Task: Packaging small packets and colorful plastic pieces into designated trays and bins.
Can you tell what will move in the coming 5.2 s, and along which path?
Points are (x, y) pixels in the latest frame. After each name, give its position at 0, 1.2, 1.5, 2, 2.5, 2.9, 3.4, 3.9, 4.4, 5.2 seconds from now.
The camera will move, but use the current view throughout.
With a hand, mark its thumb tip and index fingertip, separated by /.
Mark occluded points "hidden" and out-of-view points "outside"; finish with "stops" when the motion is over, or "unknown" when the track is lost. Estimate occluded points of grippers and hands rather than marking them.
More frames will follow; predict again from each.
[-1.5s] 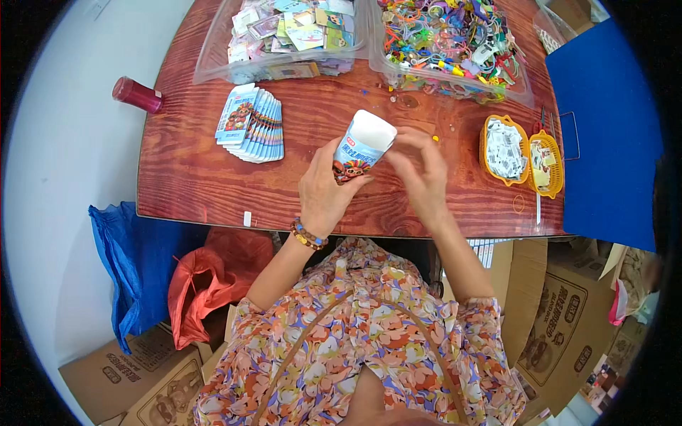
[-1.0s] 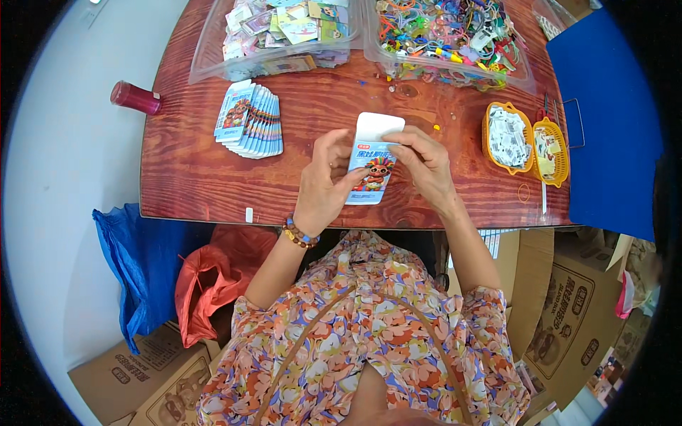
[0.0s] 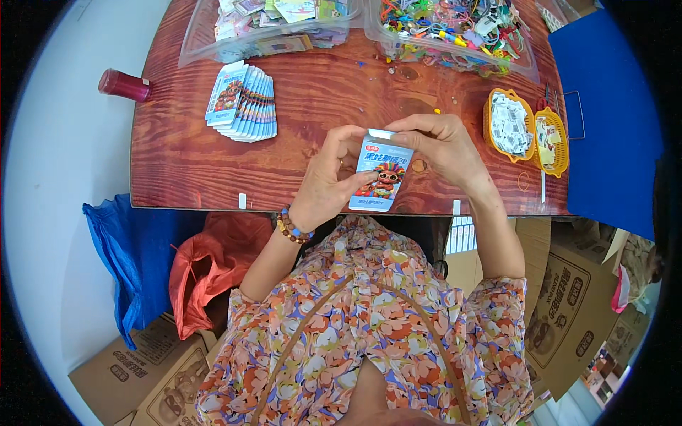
light blue cartoon carton: (380, 174) (391, 184) (390, 184) (386, 137) (269, 125) (293, 128) (333, 109) (362, 122) (360, 118) (393, 93)
blue and orange card packet: hidden hidden hidden hidden hidden hidden (352, 64) (374, 106) (364, 110) (396, 89)
left hand: (374, 172)/(362, 131) (386, 176)/(386, 140) (385, 176)/(386, 145) (382, 172)/(344, 114) (311, 137)/(267, 107) (320, 147)/(280, 114) (347, 132)/(313, 94) (368, 141)/(343, 94) (364, 141)/(340, 101) (398, 123)/(373, 76)
right hand: (395, 135)/(385, 130) (409, 161)/(401, 135) (409, 161)/(399, 142) (405, 125)/(393, 114) (304, 7)/(314, 1) outside (384, 56)/(378, 49) (387, 110)/(389, 99) (394, 114)/(388, 102) (436, 53)/(430, 41)

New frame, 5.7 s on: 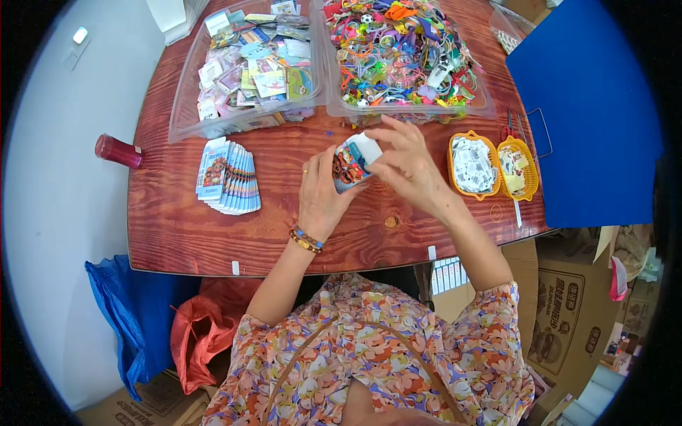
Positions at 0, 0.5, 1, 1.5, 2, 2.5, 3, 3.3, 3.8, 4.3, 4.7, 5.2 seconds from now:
light blue cartoon carton: (354, 163) (348, 165) (353, 162) (358, 168) (372, 181) (407, 189) (429, 187) (430, 187) (423, 186) (422, 188) (409, 184) (402, 182)
blue and orange card packet: (357, 157) (350, 160) (355, 157) (365, 166) (376, 175) (410, 184) (432, 183) (433, 183) (429, 183) (425, 183) (413, 179) (405, 177)
small colorful plastic trinket: hidden hidden (385, 78) (361, 140) hidden hidden hidden hidden hidden hidden hidden hidden
left hand: (359, 186)/(335, 147) (353, 189)/(326, 149) (358, 189)/(331, 148) (368, 191)/(344, 150) (382, 209)/(358, 169) (407, 216)/(393, 172) (423, 213)/(415, 167) (424, 212)/(416, 167) (422, 208)/(417, 168) (420, 212)/(407, 170) (410, 210)/(397, 167) (402, 208)/(385, 166)
right hand: (375, 166)/(376, 160) (388, 83)/(388, 86) (388, 80)/(391, 70) (378, 159)/(377, 160) (489, 144)/(488, 135) (479, 169)/(480, 172) (487, 160)/(483, 157) (485, 165)/(485, 154) (439, 178)/(438, 168) (505, 165)/(511, 160) (517, 163)/(518, 162) (520, 157)/(516, 153)

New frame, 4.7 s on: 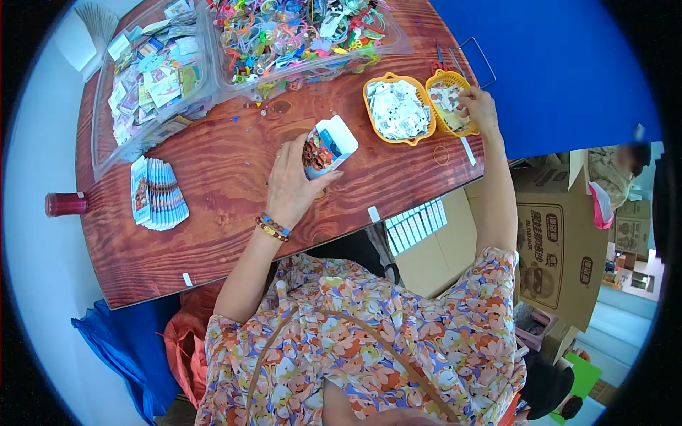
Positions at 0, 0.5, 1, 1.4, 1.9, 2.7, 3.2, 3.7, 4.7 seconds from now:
light blue cartoon carton: (327, 148) (318, 148) (288, 153) (282, 147) (279, 186) (283, 213) (283, 214) (290, 213) (439, 235)
blue and orange card packet: (329, 142) (319, 142) (292, 145) (279, 140) (274, 168) hidden hidden hidden hidden
small pale yellow packet: (462, 100) (448, 93) hidden hidden hidden hidden hidden hidden hidden
left hand: (336, 175)/(308, 134) (327, 176)/(294, 136) (306, 175)/(268, 143) (298, 168)/(258, 140) (266, 195)/(245, 166) (276, 212)/(267, 185) (275, 212)/(254, 187) (282, 214)/(273, 182) (366, 247)/(371, 215)
right hand: (457, 98)/(458, 96) (453, 89)/(448, 86) (297, 139)/(290, 126) (296, 169)/(289, 145) (299, 173)/(292, 162) (289, 185)/(285, 183) (294, 187)/(278, 182) (303, 200)/(285, 185) (447, 224)/(443, 215)

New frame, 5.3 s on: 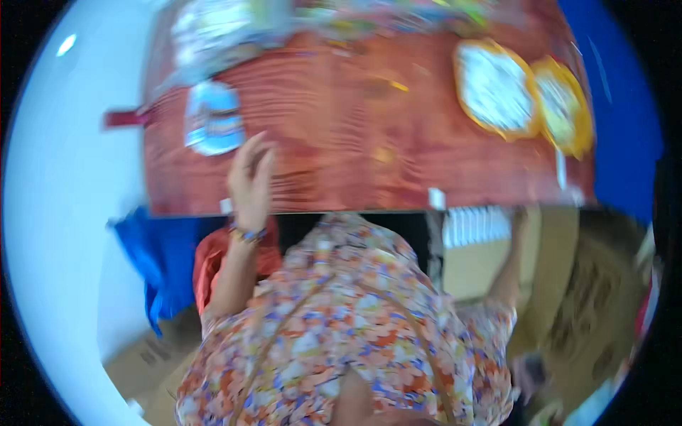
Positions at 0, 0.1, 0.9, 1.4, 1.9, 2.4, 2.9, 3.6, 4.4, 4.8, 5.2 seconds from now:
light blue cartoon carton: (197, 115) (197, 115) (230, 121) (264, 130) (276, 119) (288, 149) (292, 161) (302, 183) (308, 186) (315, 185) (319, 187)
left hand: (271, 164)/(259, 137) (224, 140)/(195, 129) (252, 143)/(206, 122) (290, 156)/(226, 125) (298, 149)/(258, 127) (289, 158)/(273, 134) (289, 170)/(266, 130) (299, 182)/(277, 144) (309, 185)/(293, 138) (310, 186)/(296, 135) (313, 185)/(298, 141)
right hand: (508, 206)/(510, 199) (520, 207)/(525, 200) (465, 110)/(466, 86) (264, 114)/(267, 113) (301, 121)/(296, 96) (301, 128)/(290, 117) (309, 136)/(300, 131) (304, 142)/(297, 137) (318, 162)/(293, 141) (334, 160)/(314, 141) (340, 164)/(317, 142)

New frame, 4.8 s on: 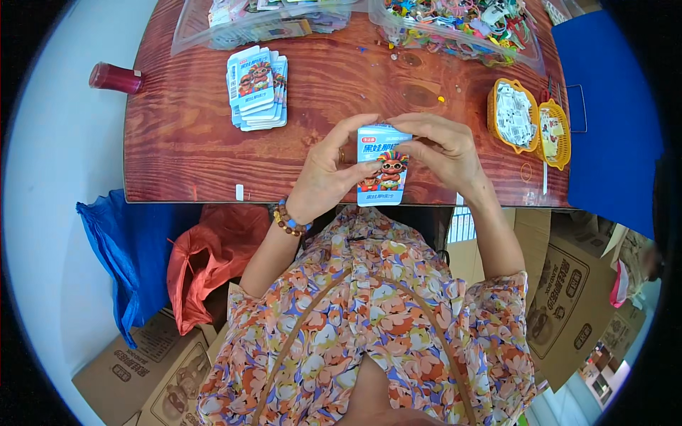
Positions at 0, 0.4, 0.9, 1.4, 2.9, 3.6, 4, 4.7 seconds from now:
light blue cartoon carton: (383, 166) (390, 168) (388, 168) (385, 169) (301, 127) (355, 104) (363, 99) (359, 100)
pastel yellow cartoon card packet: hidden hidden hidden hidden outside (393, 57) (392, 74) (367, 90)
left hand: (378, 166)/(372, 117) (384, 166)/(382, 121) (378, 167)/(382, 130) (378, 165)/(382, 137) (322, 150)/(283, 112) (366, 127)/(327, 78) (373, 125)/(334, 74) (370, 124)/(335, 72)
right hand: (403, 146)/(394, 125) (410, 151)/(399, 126) (405, 154)/(394, 135) (404, 155)/(395, 139) outside (415, 59)/(420, 45) (417, 79)/(423, 67) (394, 88)/(392, 77)

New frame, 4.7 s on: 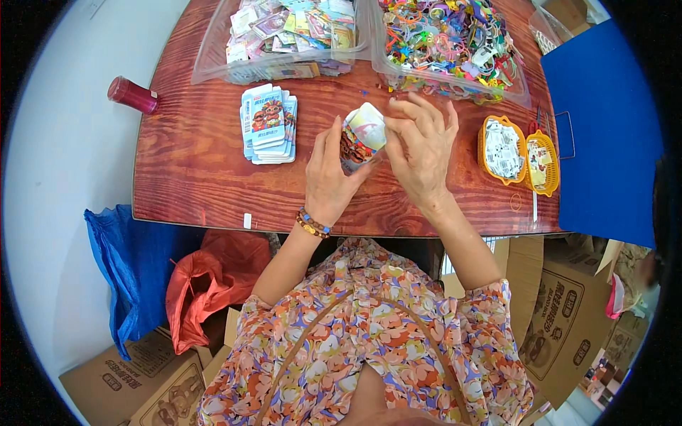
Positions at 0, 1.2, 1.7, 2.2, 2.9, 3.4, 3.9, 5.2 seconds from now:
light blue cartoon carton: (360, 141) (361, 142) (364, 142) (383, 123) (379, 123) (380, 131) (390, 126) (407, 142)
light blue plastic loop toy: hidden hidden (432, 49) (443, 41) (383, 113) hidden hidden hidden
white and orange plastic stick toy: hidden hidden hidden hidden hidden (426, 66) (405, 110) hidden
left hand: (369, 163)/(339, 115) (363, 161)/(345, 119) (364, 162)/(343, 121) (382, 148)/(359, 101) (380, 146)/(360, 99) (381, 151)/(359, 109) (388, 150)/(367, 103) (402, 168)/(394, 117)
right hand: (391, 130)/(389, 121) (377, 137)/(380, 134) (441, 62)/(440, 62) (453, 36)/(449, 40) (397, 122)/(389, 111) (444, 61)/(438, 57) (416, 109)/(416, 109) (441, 157)/(443, 147)

